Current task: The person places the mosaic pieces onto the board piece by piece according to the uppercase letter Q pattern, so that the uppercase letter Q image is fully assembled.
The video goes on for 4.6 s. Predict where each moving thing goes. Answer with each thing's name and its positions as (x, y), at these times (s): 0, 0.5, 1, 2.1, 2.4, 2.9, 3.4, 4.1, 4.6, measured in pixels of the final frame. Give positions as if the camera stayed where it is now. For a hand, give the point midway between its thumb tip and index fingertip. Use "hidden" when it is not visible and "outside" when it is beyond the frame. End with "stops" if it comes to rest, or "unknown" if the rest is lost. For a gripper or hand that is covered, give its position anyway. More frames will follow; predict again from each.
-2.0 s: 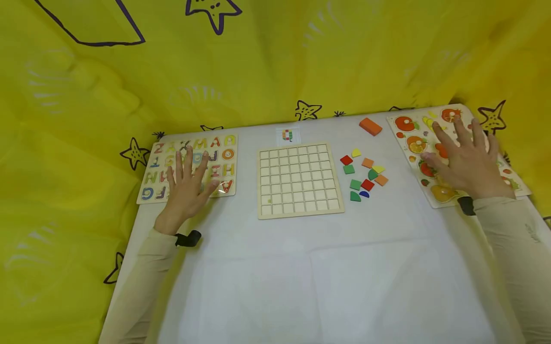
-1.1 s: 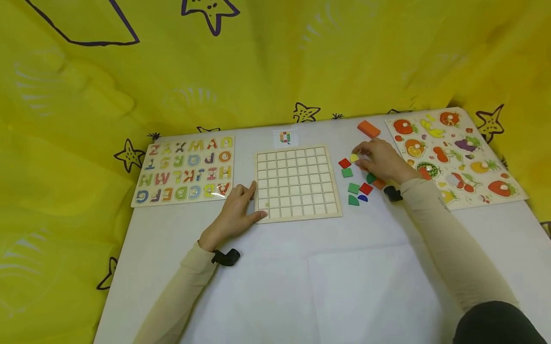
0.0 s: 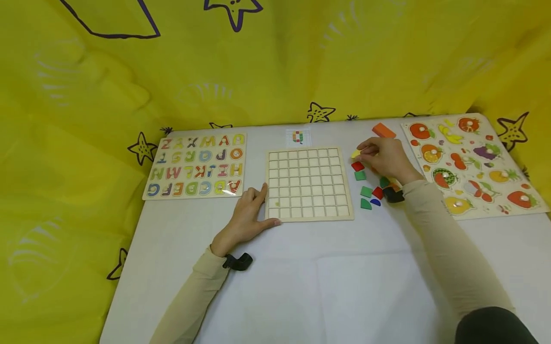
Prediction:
yellow quarter-circle mosaic piece: (356, 154) (315, 153) (294, 160) stops
red square mosaic piece: (357, 166) (357, 166) (357, 166) (357, 166) (357, 166) (357, 166) (357, 166) (357, 164) (352, 154)
right hand: (362, 154) (323, 154) (301, 160) (300, 163) (300, 163) (336, 157) (365, 160) (365, 164) (356, 152)

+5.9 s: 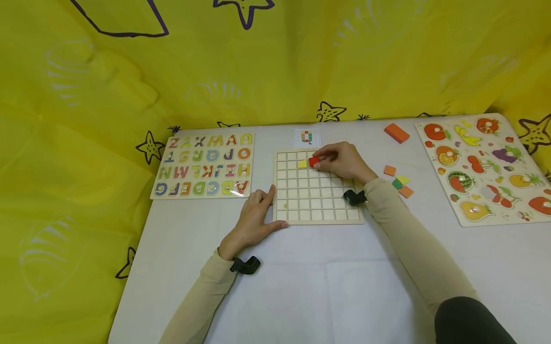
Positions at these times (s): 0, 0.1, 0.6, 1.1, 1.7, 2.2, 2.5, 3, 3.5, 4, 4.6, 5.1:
yellow quarter-circle mosaic piece: (403, 179) (403, 179) (403, 179) (403, 179) (403, 179) (403, 179) (403, 179) (404, 177) (401, 178) (399, 177) (396, 164) (363, 159)
right hand: (319, 161) (319, 162) (318, 164) (318, 164) (344, 160) (390, 168) (410, 175) (410, 180) (407, 180) (404, 179) (399, 167) (367, 161)

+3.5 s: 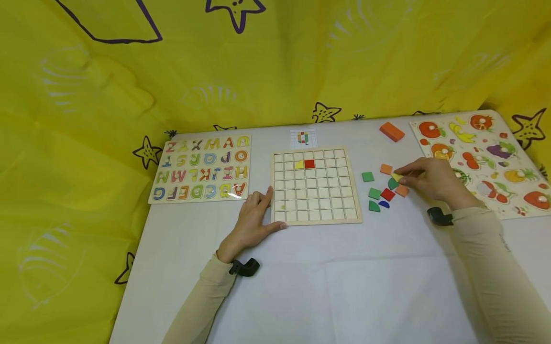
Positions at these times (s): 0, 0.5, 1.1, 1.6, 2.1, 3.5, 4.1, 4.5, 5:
yellow quarter-circle mosaic piece: (397, 177) (395, 176) (392, 163) (359, 158) (332, 161) (319, 162) stops
right hand: (404, 178) (400, 178) (394, 166) (363, 160) (337, 161) (324, 163) (331, 161) (362, 157) (373, 175)

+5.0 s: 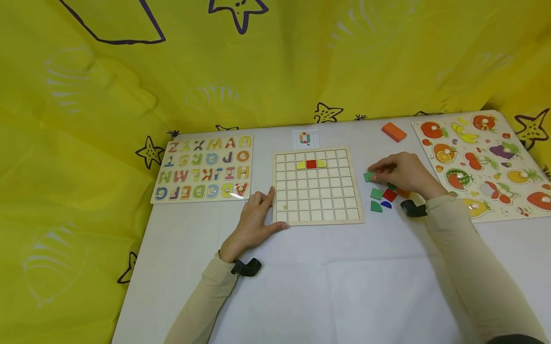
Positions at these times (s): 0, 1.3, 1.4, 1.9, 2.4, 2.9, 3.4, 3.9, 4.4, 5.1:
green square mosaic piece: (368, 177) (352, 169) (348, 169) (331, 170) (323, 173) stops
right hand: (375, 175) (356, 168) (352, 168) (337, 171) (329, 174) (329, 174) (330, 174) (330, 173) (343, 170) (386, 175)

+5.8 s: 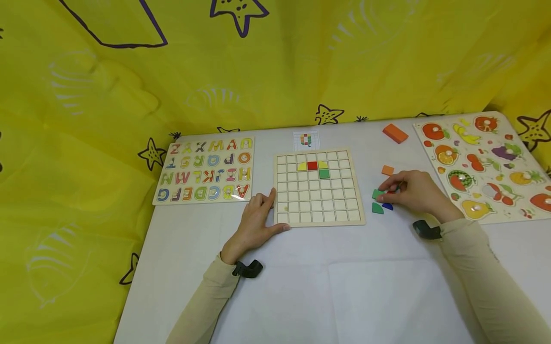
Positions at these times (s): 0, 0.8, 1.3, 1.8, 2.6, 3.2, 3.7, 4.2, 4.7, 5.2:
green square mosaic piece: (378, 194) (377, 179) (363, 173) (341, 175) (327, 182) stops
right hand: (385, 196) (381, 177) (369, 175) (347, 177) (332, 184) (332, 184) (335, 183) (373, 172) (396, 172) (393, 171)

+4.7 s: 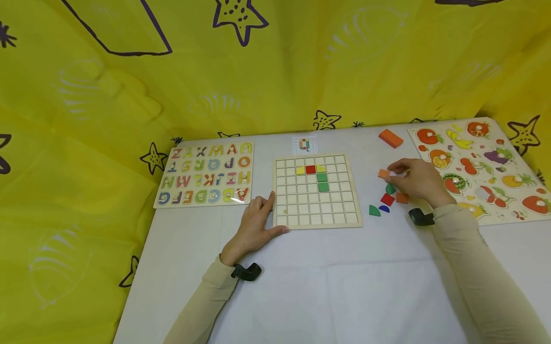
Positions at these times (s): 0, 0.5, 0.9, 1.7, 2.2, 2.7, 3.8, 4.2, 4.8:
orange square mosaic piece: (384, 174) (382, 173) (366, 173) (329, 175) (316, 175) (306, 178) (301, 179) stops
right hand: (392, 175) (389, 174) (369, 171) (334, 174) (322, 176) (311, 177) (306, 179) (308, 177) (351, 181)

